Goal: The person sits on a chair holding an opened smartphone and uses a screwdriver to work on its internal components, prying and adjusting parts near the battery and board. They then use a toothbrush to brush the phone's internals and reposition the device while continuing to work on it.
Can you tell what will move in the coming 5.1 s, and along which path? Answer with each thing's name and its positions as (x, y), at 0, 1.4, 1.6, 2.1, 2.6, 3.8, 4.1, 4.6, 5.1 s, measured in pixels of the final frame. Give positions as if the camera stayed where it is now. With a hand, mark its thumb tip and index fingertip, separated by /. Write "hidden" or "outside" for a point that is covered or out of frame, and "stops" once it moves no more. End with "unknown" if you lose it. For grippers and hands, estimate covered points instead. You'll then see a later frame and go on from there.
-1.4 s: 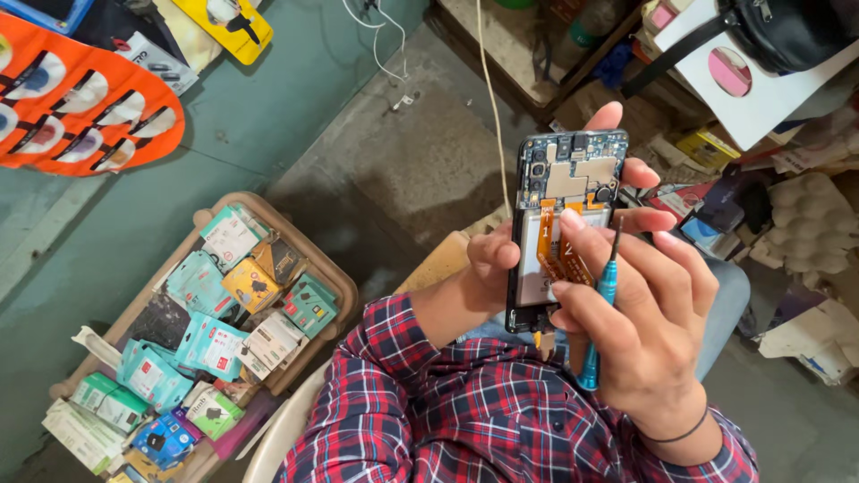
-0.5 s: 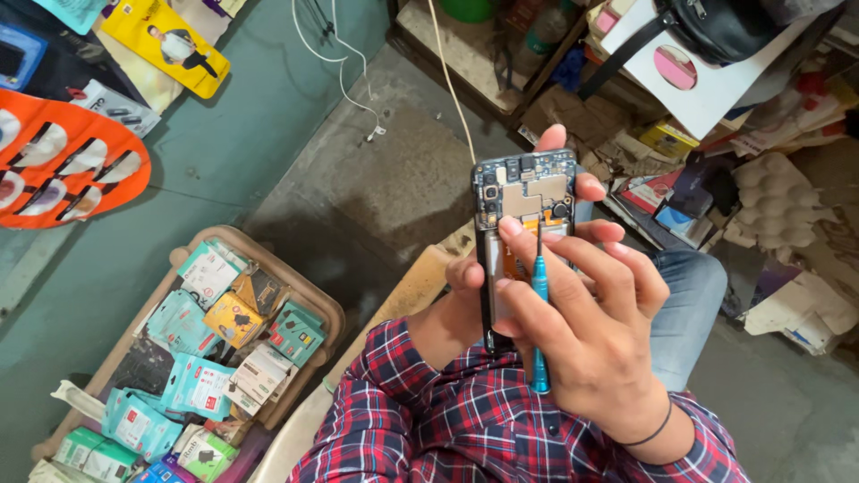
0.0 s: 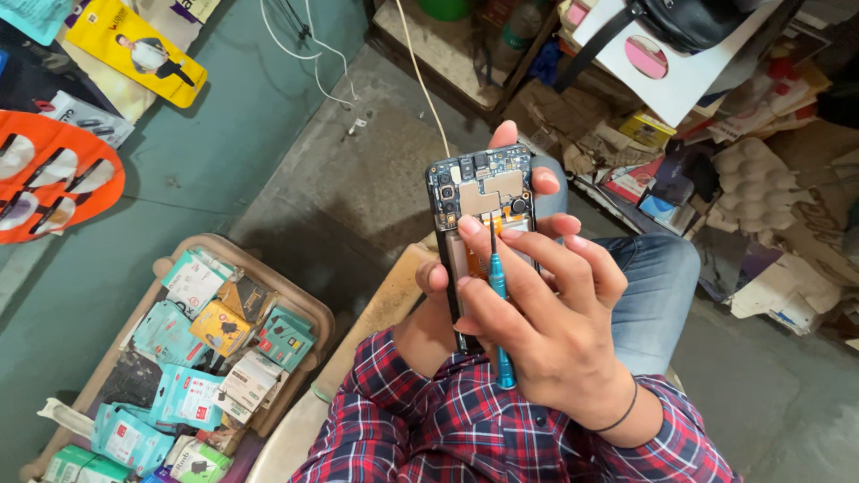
blue precision screwdriver: (499, 298) (508, 289) (504, 287) (504, 286) (504, 288) (502, 285) (509, 283) (562, 271) (536, 272)
right hand: (457, 317)/(465, 274) (464, 310)/(471, 262) (462, 308)/(469, 261) (460, 306)/(467, 261) (462, 309)/(466, 262) (466, 302)/(465, 260) (467, 304)/(471, 258) (507, 273)/(521, 245) (495, 282)/(498, 253)

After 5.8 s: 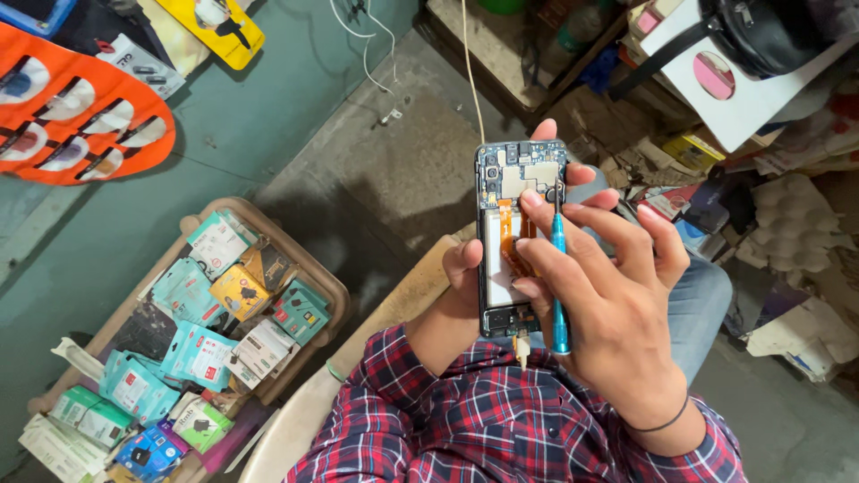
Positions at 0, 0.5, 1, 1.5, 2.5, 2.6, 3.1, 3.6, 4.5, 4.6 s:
opened smartphone: (519, 239) (468, 156) (401, 83) (415, 81) (370, 96) stops
blue precision screwdriver: (560, 263) (574, 234) (493, 280) (459, 273) (486, 239) (484, 238) (479, 243) (479, 243) (485, 243) (486, 241)
left hand: (472, 243)/(543, 134) (414, 155)/(463, 62) (310, 66)/outside (335, 58)/outside (311, 112)/(340, 33) (309, 110)/(336, 31) (312, 114)/(336, 40) (309, 112)/(331, 42) (313, 112)/(337, 37) (313, 114)/(338, 39)
right hand: (522, 274)/(525, 241) (524, 223)/(542, 202) (477, 259)/(467, 228) (446, 256)/(443, 247) (445, 209)/(444, 225) (440, 211)/(444, 224) (434, 224)/(442, 227) (441, 228)/(442, 221) (439, 221)/(441, 224) (440, 221)/(442, 223)

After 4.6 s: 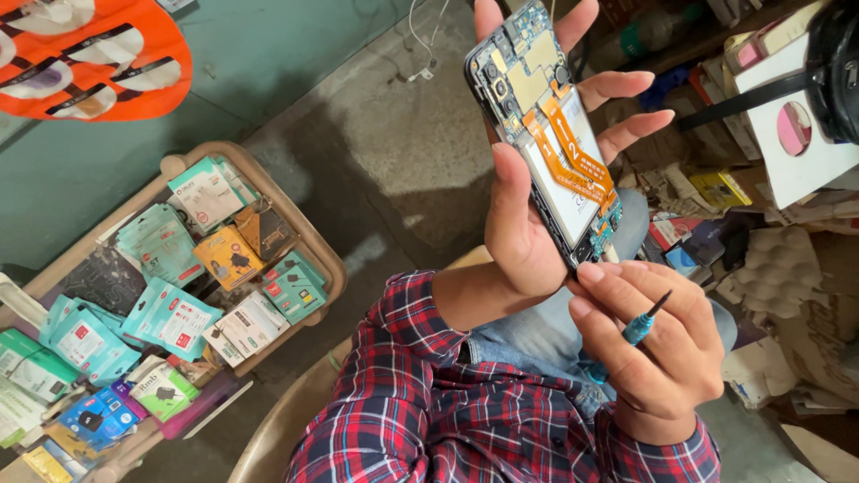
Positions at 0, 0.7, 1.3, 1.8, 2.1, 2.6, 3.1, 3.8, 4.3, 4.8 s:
opened smartphone: (546, 138) (549, 137) (548, 135) (556, 140) (570, 142) (572, 144) (578, 145) (580, 148) (579, 146) (590, 151)
blue precision screwdriver: (634, 333) (641, 332) (632, 330) (674, 347) (739, 331) (713, 322) (667, 317) (668, 318) (670, 316) (754, 347)
left hand: (487, 159)/(500, 41) (490, 160)/(499, 38) (491, 154)/(500, 41) (484, 138)/(520, 35) (483, 105)/(596, 36) (481, 97)/(585, 31) (491, 106)/(570, 27) (496, 109)/(566, 26) (497, 104)/(567, 25) (509, 98)/(579, 31)
right hand: (562, 284)/(580, 298) (567, 290)/(583, 292) (567, 285)/(580, 295) (582, 301)/(610, 310) (670, 282)/(689, 304) (606, 275)/(660, 302) (626, 267)/(635, 297) (631, 270)/(638, 302) (630, 273)/(638, 300) (657, 297)/(696, 311)

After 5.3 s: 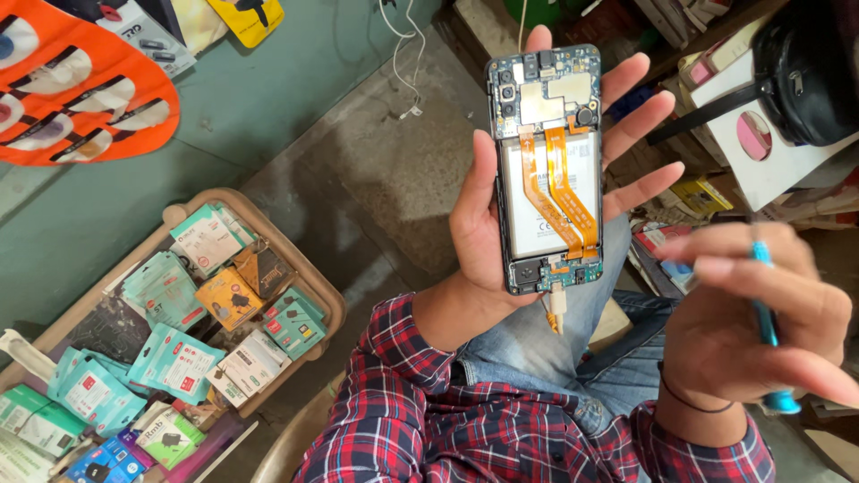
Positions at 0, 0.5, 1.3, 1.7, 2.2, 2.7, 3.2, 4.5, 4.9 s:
opened smartphone: (548, 170) (574, 178) (587, 191) (597, 195) (598, 199) (601, 206) (599, 202) stops
blue precision screwdriver: (766, 311) (858, 130) outside outside outside outside outside (848, 93) (838, 95)
left hand: (470, 129)/(540, 34) (495, 137)/(578, 42) (510, 141)/(613, 51) (519, 142)/(630, 41) (520, 150)/(633, 49) (529, 159)/(639, 57) (527, 161)/(633, 56) (525, 156)/(622, 54) (519, 158)/(614, 60)
right hand: (740, 306)/(736, 272) (725, 104)/(723, 110) (683, 130)/(691, 117) (687, 126)/(696, 127) (693, 134)/(702, 132) (703, 143)/(711, 144) (695, 129)/(704, 134) (679, 131)/(693, 128) (674, 130)/(688, 127)

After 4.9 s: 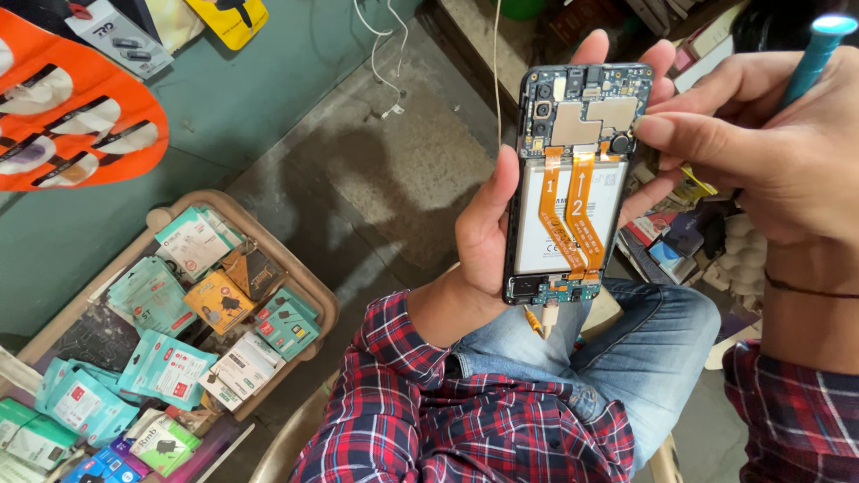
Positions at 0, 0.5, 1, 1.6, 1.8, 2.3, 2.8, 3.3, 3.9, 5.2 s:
opened smartphone: (573, 185) (559, 170) (547, 163) (553, 163) (555, 165) (555, 168) (560, 170) stops
blue precision screwdriver: (805, 74) (823, 182) (667, 380) (630, 411) (635, 416) (604, 307) (572, 263) (700, 285) (651, 259) (625, 223)
left hand: (498, 144)/(590, 47) (477, 123)/(568, 38) (469, 112)/(556, 17) (476, 119)/(567, 32) (480, 122)/(571, 31) (481, 133)/(575, 42) (490, 134)/(583, 49) (491, 134)/(584, 53) (497, 138)/(592, 63) (496, 142)/(595, 63)
right hand: (652, 115)/(665, 111) (719, 147)/(701, 146) (574, 295)/(609, 283) (599, 330)/(591, 309) (596, 359)/(597, 319) (567, 227)/(580, 196) (556, 195)/(543, 136) (701, 252)/(724, 209) (573, 255)/(600, 216) (542, 228)/(574, 197)

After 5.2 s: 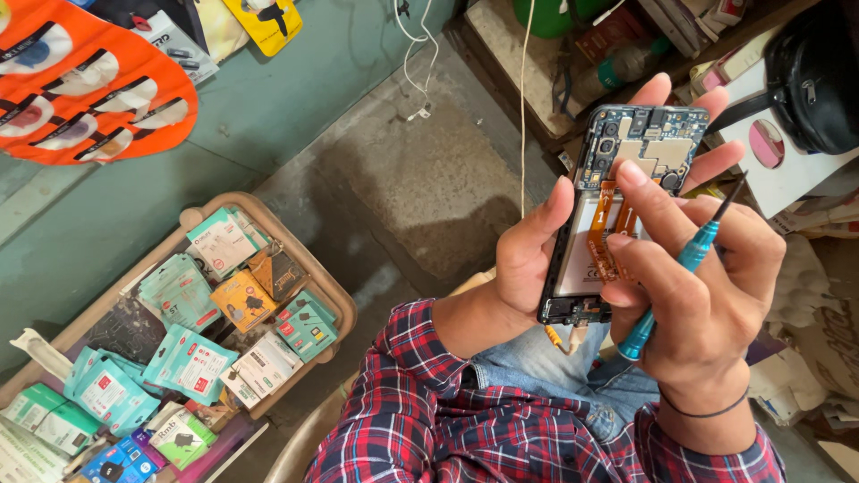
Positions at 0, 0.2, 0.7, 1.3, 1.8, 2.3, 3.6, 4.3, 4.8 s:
blue precision screwdriver: (682, 268) (683, 266) (679, 264) (679, 263) (679, 263) (680, 261) (689, 245) (675, 245) (678, 241)
left hand: (556, 181)/(655, 101) (556, 183)/(649, 108) (555, 178)/(654, 94) (551, 177)/(655, 93) (551, 176)/(653, 96) (554, 175)/(654, 96) (555, 176)/(654, 84) (547, 175)/(647, 91) (550, 168)/(648, 88)
right hand: (594, 266)/(627, 236) (592, 265)/(623, 234) (590, 263)/(616, 233) (592, 263)/(618, 233) (590, 265)/(618, 232) (591, 263)/(618, 232) (607, 254)/(643, 207) (594, 255)/(636, 213) (594, 250)/(637, 209)

